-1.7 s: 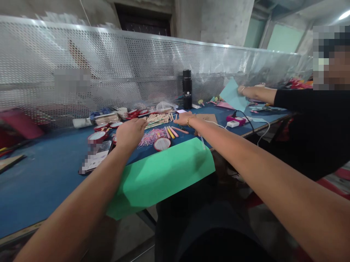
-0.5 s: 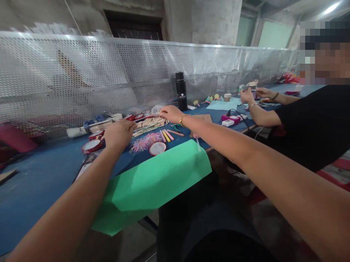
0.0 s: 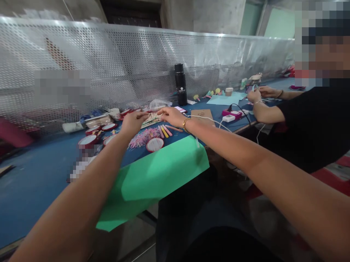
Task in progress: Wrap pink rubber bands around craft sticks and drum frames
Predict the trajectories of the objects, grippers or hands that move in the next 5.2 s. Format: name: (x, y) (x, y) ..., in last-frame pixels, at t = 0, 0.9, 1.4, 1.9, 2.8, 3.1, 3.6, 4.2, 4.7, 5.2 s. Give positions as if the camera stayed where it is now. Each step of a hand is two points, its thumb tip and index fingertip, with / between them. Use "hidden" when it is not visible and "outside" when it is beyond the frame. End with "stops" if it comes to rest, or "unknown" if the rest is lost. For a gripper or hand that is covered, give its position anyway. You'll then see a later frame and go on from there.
pink hot glue gun: hidden hidden (199, 129) (196, 128) (176, 123) stops
right hand: (162, 118)/(157, 116) (151, 118)/(156, 117) (174, 114)/(177, 113) (204, 133)/(197, 126) (179, 125)/(172, 135) stops

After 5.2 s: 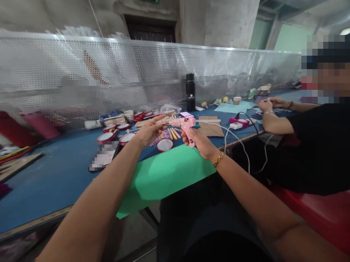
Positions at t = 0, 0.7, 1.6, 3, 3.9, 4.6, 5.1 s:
pink hot glue gun: (187, 126) (193, 125) (206, 132) (210, 133) stops
red and white drum frame: (165, 145) (165, 145) (165, 145) (174, 134) (169, 137) stops
short wooden craft stick: (167, 122) (168, 121) (161, 121) (159, 121) (162, 127) stops
left hand: (164, 124)/(165, 116) (163, 124)/(164, 116) (159, 122)/(159, 115) (156, 121)/(155, 113) (159, 123)/(159, 115) stops
right hand: (188, 127)/(183, 137) (193, 129)/(188, 134) (209, 132)/(207, 130) (170, 136)/(172, 126) (164, 142)/(163, 131) stops

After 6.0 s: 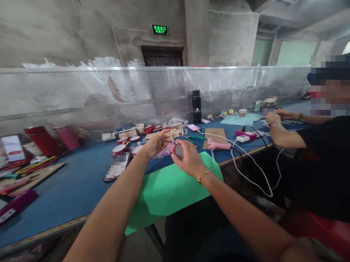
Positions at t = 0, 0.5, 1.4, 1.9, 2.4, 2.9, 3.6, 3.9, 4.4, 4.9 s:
left hand: (166, 132)/(170, 130) (171, 134)/(170, 135) (173, 135)/(171, 137) (168, 132)/(174, 135) (171, 135)/(173, 132) (172, 136)/(173, 132) (174, 135)/(172, 141) stops
right hand: (174, 155)/(176, 142) (176, 154)/(179, 139) (176, 154)/(179, 140) (176, 155)/(177, 140) (175, 155)/(178, 140) (175, 155)/(178, 140) (176, 155)/(178, 141) (176, 155)/(178, 141) (174, 152)/(179, 139) (180, 148)/(179, 149)

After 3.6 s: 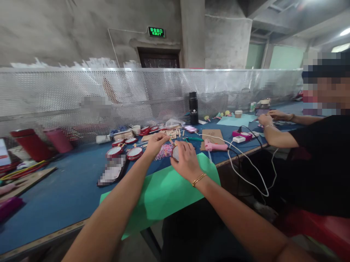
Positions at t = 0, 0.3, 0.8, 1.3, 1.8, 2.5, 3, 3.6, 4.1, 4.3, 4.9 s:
red and white drum frame: (176, 154) (176, 154) (176, 153) (177, 156) (177, 146) (138, 140) (123, 143) (130, 140) stops
left hand: (170, 137)/(169, 142) (170, 137)/(168, 141) (169, 136)/(167, 141) (169, 138)/(167, 142) (160, 130)/(164, 136) (174, 142)/(178, 145) (173, 142)/(175, 146) (171, 141)/(173, 149) (164, 142)/(163, 150) (166, 143)/(166, 149) (162, 140)/(166, 143)
right hand: (173, 156)/(175, 142) (173, 157)/(174, 142) (171, 154)/(176, 140) (177, 150)/(176, 151) (180, 141)/(182, 145) (142, 137)/(142, 135) (113, 147)/(116, 147) (144, 139)/(143, 141) (164, 144)/(164, 147) (167, 145)/(168, 147) (173, 144)/(171, 145)

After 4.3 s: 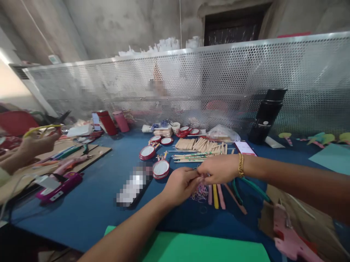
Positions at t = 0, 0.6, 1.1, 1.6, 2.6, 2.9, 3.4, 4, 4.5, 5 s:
pile of pink rubber bands: (200, 191) (199, 191) (198, 185) (204, 183) (197, 182) (198, 185) (199, 186) (194, 187) stops
left hand: (202, 179)/(199, 186) (197, 178)/(201, 183) (196, 175)/(197, 168) (200, 176)/(198, 164) (197, 177)/(198, 165) (197, 169)/(200, 160) (199, 171)/(204, 164) (218, 184)/(218, 160) (212, 186)/(217, 172) (129, 175)/(137, 167)
right hand: (203, 183)/(204, 181) (214, 198)/(208, 194) (204, 181)/(203, 175) (215, 185)/(212, 172) (203, 177)/(200, 164) (203, 174)/(199, 162) (206, 178)/(202, 171) (209, 149)/(202, 153) (209, 154)/(207, 154) (199, 161)/(199, 158)

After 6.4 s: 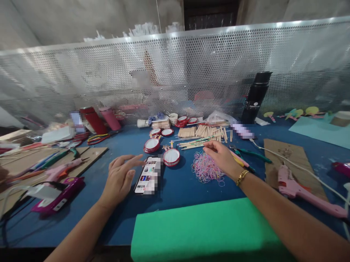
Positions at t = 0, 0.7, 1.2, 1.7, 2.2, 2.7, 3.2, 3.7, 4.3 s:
left hand: (135, 169)/(144, 157) (136, 171)/(145, 160) (134, 171)/(143, 159) (196, 156)/(201, 149) (240, 182)/(249, 165) (241, 193)/(252, 181) (241, 194)/(253, 186) (242, 193)/(252, 186) (237, 185)/(249, 183)
right hand: (204, 148)/(204, 147) (204, 150)/(203, 148) (205, 149)/(204, 147) (207, 146)/(205, 144) (215, 129)/(213, 128) (214, 130)/(209, 130) (215, 132)/(211, 134) (218, 139)/(221, 138) (223, 147)/(229, 146)

